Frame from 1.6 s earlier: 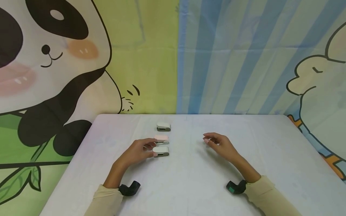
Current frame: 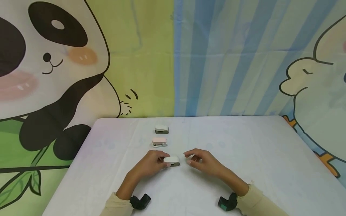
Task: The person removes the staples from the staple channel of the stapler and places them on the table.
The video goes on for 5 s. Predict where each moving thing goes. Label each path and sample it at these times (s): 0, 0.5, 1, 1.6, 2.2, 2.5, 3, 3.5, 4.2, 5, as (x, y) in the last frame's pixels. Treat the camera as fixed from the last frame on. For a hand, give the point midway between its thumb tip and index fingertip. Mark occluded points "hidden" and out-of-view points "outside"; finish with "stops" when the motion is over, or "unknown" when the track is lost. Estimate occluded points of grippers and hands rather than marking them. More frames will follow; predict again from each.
white and grey mini stapler: (172, 161) (181, 170) (182, 171) (180, 172) (179, 172) (179, 172) (179, 172) (179, 173) (182, 172) (185, 167)
left hand: (169, 163) (179, 171) (178, 175) (176, 175) (175, 175) (176, 175) (175, 175) (176, 175) (176, 176) (178, 170)
right hand: (185, 159) (182, 170) (182, 173) (173, 174) (173, 175) (173, 175) (174, 176) (174, 176) (177, 170) (185, 164)

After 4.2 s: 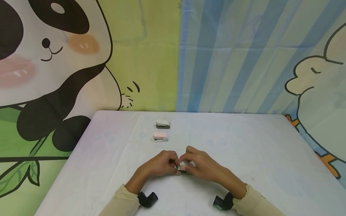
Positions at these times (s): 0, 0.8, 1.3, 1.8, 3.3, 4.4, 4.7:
white and grey mini stapler: (183, 168) (187, 163) (187, 162) (188, 160) (184, 162) stops
left hand: (177, 172) (180, 166) stops
right hand: (179, 167) (187, 161) (190, 160) (198, 156) (181, 162) stops

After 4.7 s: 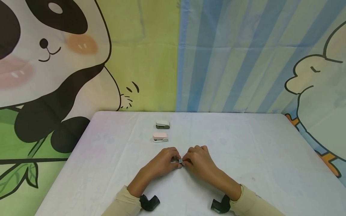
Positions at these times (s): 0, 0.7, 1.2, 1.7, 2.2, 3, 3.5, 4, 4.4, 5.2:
white and grey mini stapler: (182, 163) (184, 161) (186, 161) (188, 161) stops
small strip of silver staples: (181, 161) (180, 160) (181, 160) (190, 148) (196, 139) (200, 136) (189, 127) stops
right hand: (182, 164) (180, 161) (181, 160) (189, 148) (195, 140) (200, 136) (190, 127) (188, 128) (190, 128) (191, 130)

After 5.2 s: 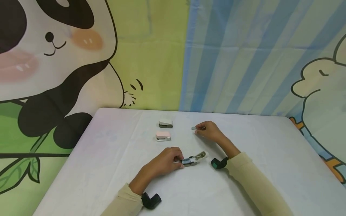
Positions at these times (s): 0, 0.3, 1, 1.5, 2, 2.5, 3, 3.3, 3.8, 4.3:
white and grey mini stapler: (193, 160) (193, 160) (195, 160) (195, 161) (198, 159) (200, 161) (202, 157) (203, 153) (213, 140) (220, 132)
left hand: (182, 165) (182, 165) (182, 165) (182, 165) (182, 165) (183, 166) (185, 165) (190, 158) (204, 145) (211, 137)
right hand: (195, 130) (196, 132) (201, 147) (206, 152) (203, 154) (205, 158) (205, 156) (209, 152) (222, 140) (229, 132)

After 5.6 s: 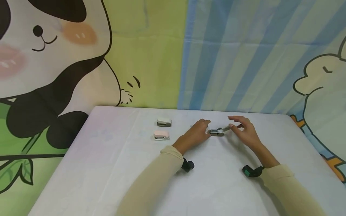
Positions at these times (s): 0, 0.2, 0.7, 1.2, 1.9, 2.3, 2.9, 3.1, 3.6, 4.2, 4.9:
pink mini stapler: (161, 135) (161, 135) (161, 135) (161, 135) (161, 135) (162, 135) (162, 137) (163, 138) (170, 144) (177, 151) (183, 159)
left hand: (210, 129) (208, 129) (197, 130) (176, 129) (159, 130) (158, 136) (159, 139) (158, 140) (166, 146) (172, 154) (177, 162)
right hand: (228, 122) (223, 120) (209, 122) (196, 128) (176, 132) (165, 135) (164, 139) (165, 139) (172, 144) (179, 153) (185, 161)

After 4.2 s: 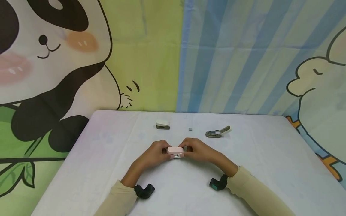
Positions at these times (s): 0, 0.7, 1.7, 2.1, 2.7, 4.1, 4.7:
pink mini stapler: (175, 152) (181, 160) (182, 161) (180, 160) (178, 160) (181, 162) (185, 162)
left hand: (171, 155) (176, 163) stops
right hand: (178, 153) (183, 162) (183, 163) (170, 159) (171, 164) (177, 160) (189, 160)

